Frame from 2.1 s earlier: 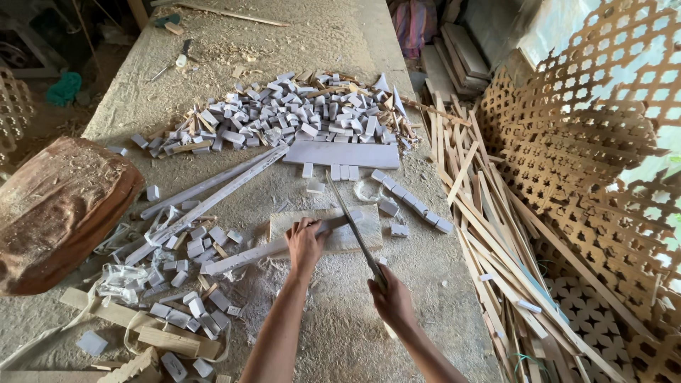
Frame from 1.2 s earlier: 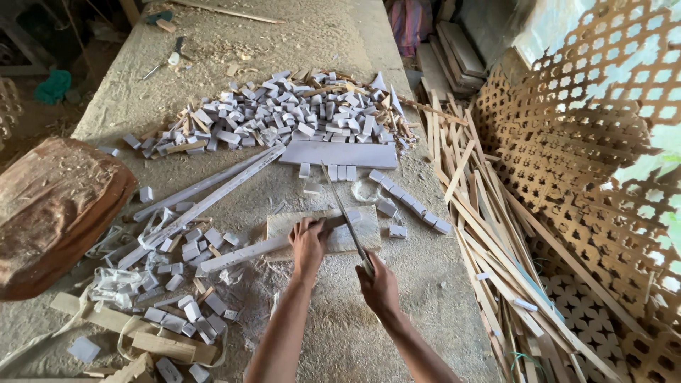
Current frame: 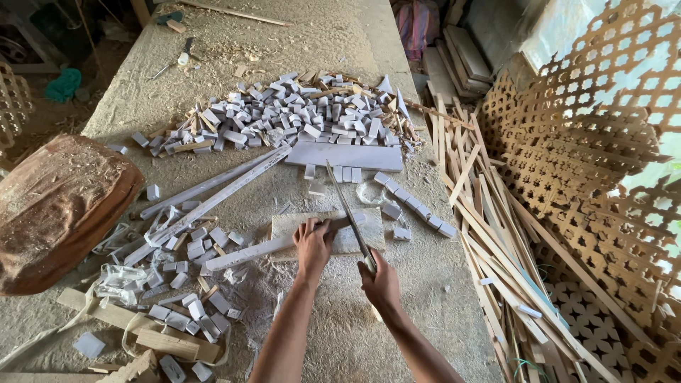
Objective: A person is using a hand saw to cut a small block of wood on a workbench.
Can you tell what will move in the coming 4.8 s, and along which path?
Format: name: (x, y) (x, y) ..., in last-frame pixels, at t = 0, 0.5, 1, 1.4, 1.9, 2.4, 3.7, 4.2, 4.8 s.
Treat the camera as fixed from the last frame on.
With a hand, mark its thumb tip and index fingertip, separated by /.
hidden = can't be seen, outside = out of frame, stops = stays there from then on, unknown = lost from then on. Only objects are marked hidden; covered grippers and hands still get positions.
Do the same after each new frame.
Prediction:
hand saw: (356, 232) (365, 251) (364, 252) (358, 236) (359, 235) (358, 234) (368, 260) (359, 238) (355, 231)
right hand: (359, 264)/(367, 247) (373, 289)/(375, 271) (372, 291)/(374, 275) (362, 269)/(367, 254) (361, 264)/(361, 249) (362, 266)/(365, 249) (376, 299)/(378, 281) (363, 270)/(366, 255) (359, 263)/(364, 245)

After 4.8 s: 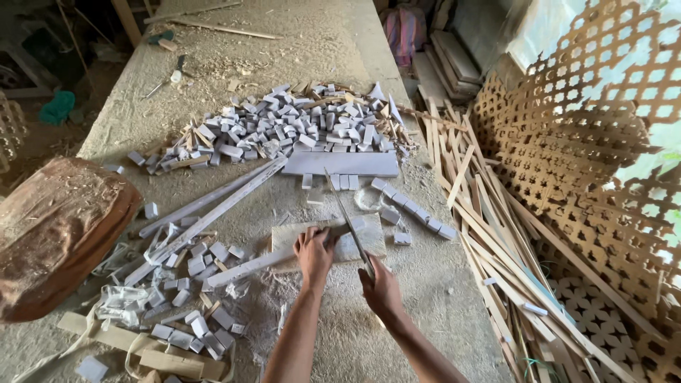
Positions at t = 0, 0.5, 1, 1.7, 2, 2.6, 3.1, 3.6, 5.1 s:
hand saw: (355, 238) (358, 241) (357, 239) (371, 267) (369, 263) (360, 244) (365, 257) (374, 270) (366, 259)
right hand: (361, 271)/(366, 252) (361, 272)/(367, 255) (359, 271)/(366, 251) (380, 310)/(382, 288) (379, 305)/(380, 287) (364, 275)/(369, 258) (375, 295)/(375, 278) (384, 312)/(385, 293) (376, 298)/(377, 279)

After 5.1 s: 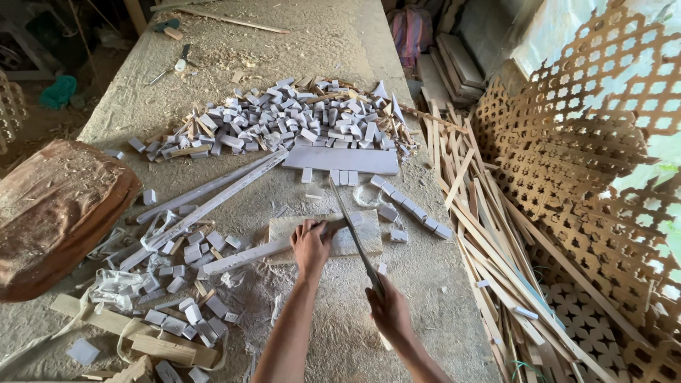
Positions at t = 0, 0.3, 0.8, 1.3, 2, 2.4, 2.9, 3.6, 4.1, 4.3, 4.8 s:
hand saw: (362, 253) (368, 265) (364, 257) (355, 238) (356, 240) (368, 265) (371, 255) (372, 261) (367, 252) stops
left hand: (337, 233)/(326, 221) (336, 233)/(326, 221) (336, 233)/(326, 221) (336, 233)/(326, 221) (336, 232)/(326, 221) (336, 232)/(327, 221) (336, 237)/(329, 225) (337, 233)/(334, 231) (332, 242)/(337, 234) (328, 249)/(336, 229) (334, 246)/(336, 228)
right hand: (370, 292)/(372, 274) (377, 309)/(378, 291) (373, 299)/(374, 282) (361, 273)/(364, 259) (362, 277)/(366, 261) (374, 308)/(376, 289) (381, 302)/(384, 285) (380, 302)/(383, 283) (376, 298)/(377, 281) (376, 294)/(376, 275) (372, 289)/(371, 271)

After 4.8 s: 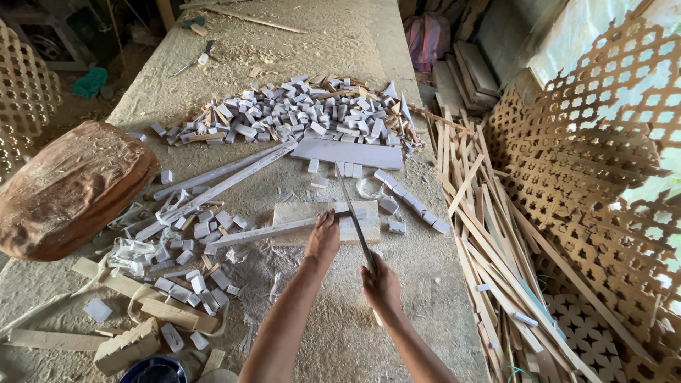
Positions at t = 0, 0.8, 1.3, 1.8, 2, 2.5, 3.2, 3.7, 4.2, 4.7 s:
hand saw: (360, 235) (370, 257) (362, 236) (357, 226) (358, 227) (366, 250) (365, 246) (359, 231) (358, 226) (364, 248)
right hand: (365, 271)/(366, 254) (371, 295)/(377, 275) (365, 267)/(366, 254) (358, 257)/(359, 244) (357, 262)/(359, 249) (369, 288)/(374, 271) (371, 284)/(373, 268) (362, 261)/(363, 250) (359, 259)/(360, 247) (369, 289)/(373, 272)

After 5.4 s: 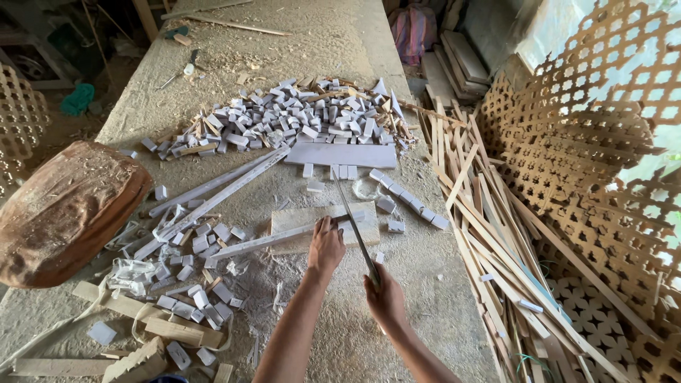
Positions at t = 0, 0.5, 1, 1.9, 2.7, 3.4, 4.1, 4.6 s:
hand saw: (361, 243) (352, 224) (352, 222) (367, 256) (370, 258) (362, 239) (355, 224) (350, 212)
left hand: (342, 232)/(338, 230) (340, 236)/(334, 226) (340, 235)/(335, 227) (336, 237)/(336, 231) (331, 238)/(324, 221) (328, 227)/(324, 217) (334, 216)/(325, 206) (335, 217)/(325, 209)
right hand: (367, 279)/(369, 265) (353, 254)/(356, 243) (354, 256)/(356, 244) (374, 296)/(375, 283) (380, 299)/(382, 283) (370, 278)/(372, 265) (362, 249)/(364, 228) (359, 236)/(355, 216)

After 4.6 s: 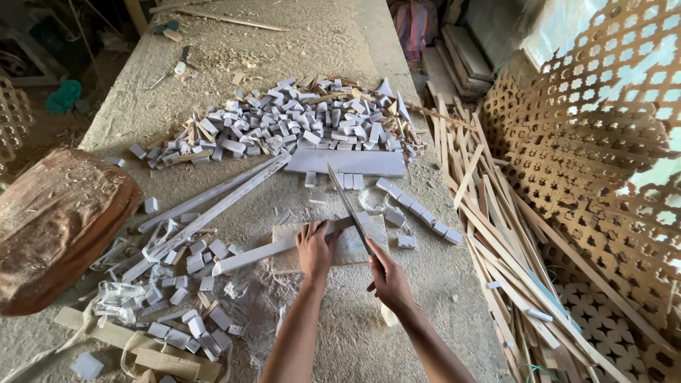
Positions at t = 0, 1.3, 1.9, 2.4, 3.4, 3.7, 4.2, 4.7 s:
hand saw: (362, 234) (371, 256) (363, 240) (360, 235) (372, 260) (371, 259) (364, 245) (358, 228)
right hand: (372, 261)/(367, 238) (384, 291)/(382, 267) (371, 268)/(370, 245) (368, 265)/(366, 242) (385, 298)/(383, 274) (385, 295)/(385, 272) (377, 275)/(375, 254) (373, 256)/(366, 238)

